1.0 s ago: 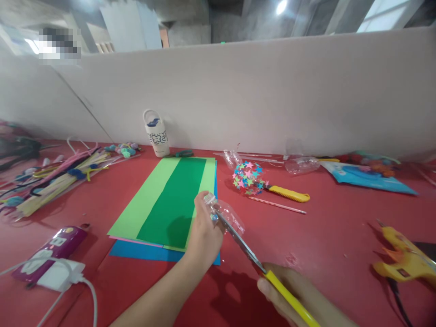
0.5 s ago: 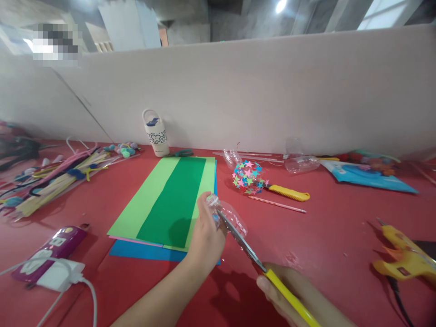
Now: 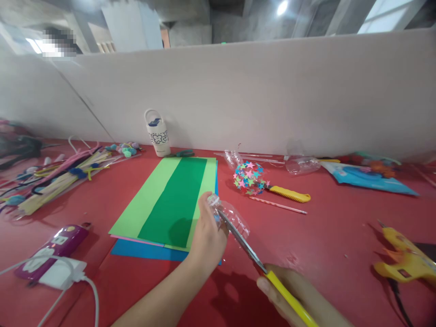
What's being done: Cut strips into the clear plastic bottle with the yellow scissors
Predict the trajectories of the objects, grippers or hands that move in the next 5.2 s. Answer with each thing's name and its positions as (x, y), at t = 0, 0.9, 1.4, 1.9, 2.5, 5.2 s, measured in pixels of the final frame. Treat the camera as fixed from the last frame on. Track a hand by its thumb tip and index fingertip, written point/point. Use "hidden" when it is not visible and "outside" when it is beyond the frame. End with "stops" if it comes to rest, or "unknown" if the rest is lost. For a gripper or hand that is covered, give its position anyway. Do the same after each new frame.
clear plastic bottle top cut into strips: (228, 214) (211, 201) (211, 199) (217, 199) (219, 200) (232, 222)
yellow-handled scissors: (266, 272) (269, 269) (282, 269) (282, 263) (279, 262) hidden
left hand: (226, 220)/(214, 197) (215, 206)/(201, 191) (218, 207)/(198, 187) (216, 203)/(204, 182) (226, 206)/(209, 186) (241, 223)/(220, 204)
right hand: (260, 284)/(257, 277) (254, 285)/(289, 298) (269, 280)/(294, 294) (267, 271)/(295, 287) (262, 271)/(292, 283) unknown

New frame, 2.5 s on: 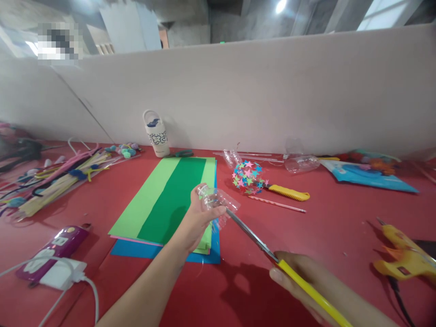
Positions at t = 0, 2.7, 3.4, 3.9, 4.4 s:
clear plastic bottle top cut into strips: (217, 200) (231, 221) (209, 199) (212, 200) (214, 201)
yellow-handled scissors: (278, 261) hidden (279, 269) (273, 271) (273, 271)
left hand: (225, 206)/(208, 186) (239, 222)/(218, 204) (211, 210)/(198, 186) (213, 213)/(201, 184) (213, 213)/(202, 185)

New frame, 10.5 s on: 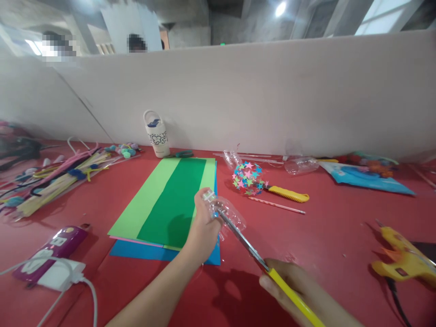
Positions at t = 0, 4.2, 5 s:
yellow-handled scissors: (268, 270) (265, 267) (276, 264)
left hand: (222, 222)/(210, 193) (214, 203)/(219, 193) (234, 218)/(224, 202)
right hand: (250, 273)/(277, 291) (257, 282)/(277, 282) unknown

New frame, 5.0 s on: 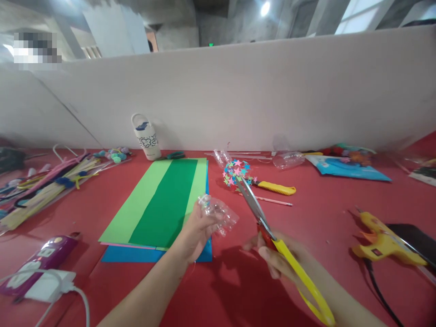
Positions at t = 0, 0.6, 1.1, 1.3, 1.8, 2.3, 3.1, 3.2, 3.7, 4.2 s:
clear plastic bottle top cut into strips: (219, 213) (226, 220) (226, 222) (226, 222) (207, 207) (201, 202) stops
yellow-handled scissors: (264, 256) (273, 253) (281, 238) (275, 240) (279, 261) (263, 264) (260, 265) stops
left hand: (222, 215)/(213, 200) (235, 224)/(223, 199) (233, 219)/(225, 212) (235, 219)/(225, 212) (207, 199)/(199, 196) (198, 196)/(196, 194) (203, 195)/(195, 193) stops

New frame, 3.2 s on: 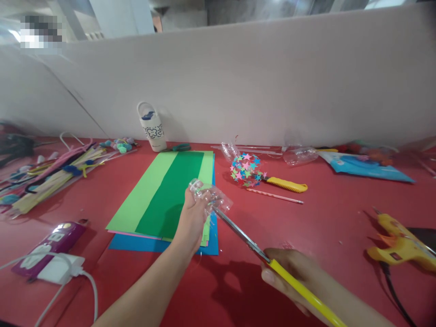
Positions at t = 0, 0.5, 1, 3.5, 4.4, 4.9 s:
clear plastic bottle top cut into strips: (211, 197) (211, 197) (210, 195) (216, 198) (220, 201) (223, 205)
left hand: (211, 189)/(202, 186) (211, 189)/(201, 184) (209, 188)/(200, 183) (217, 191)/(206, 186) (220, 195)/(211, 192) (221, 198)/(214, 196)
right hand: (251, 268)/(281, 282) (259, 265)/(280, 283) (250, 269)/(281, 279) (249, 265)/(272, 280) unknown

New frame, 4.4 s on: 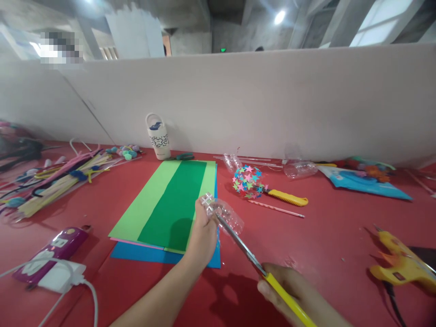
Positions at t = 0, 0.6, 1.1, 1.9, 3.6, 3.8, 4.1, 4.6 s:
left hand: (223, 206)/(214, 203) (225, 210)/(217, 207) (225, 210)/(215, 201) (224, 212)/(218, 206) (225, 217)/(220, 207) (226, 215)/(219, 206) (230, 214)/(219, 207) (231, 226)/(213, 199)

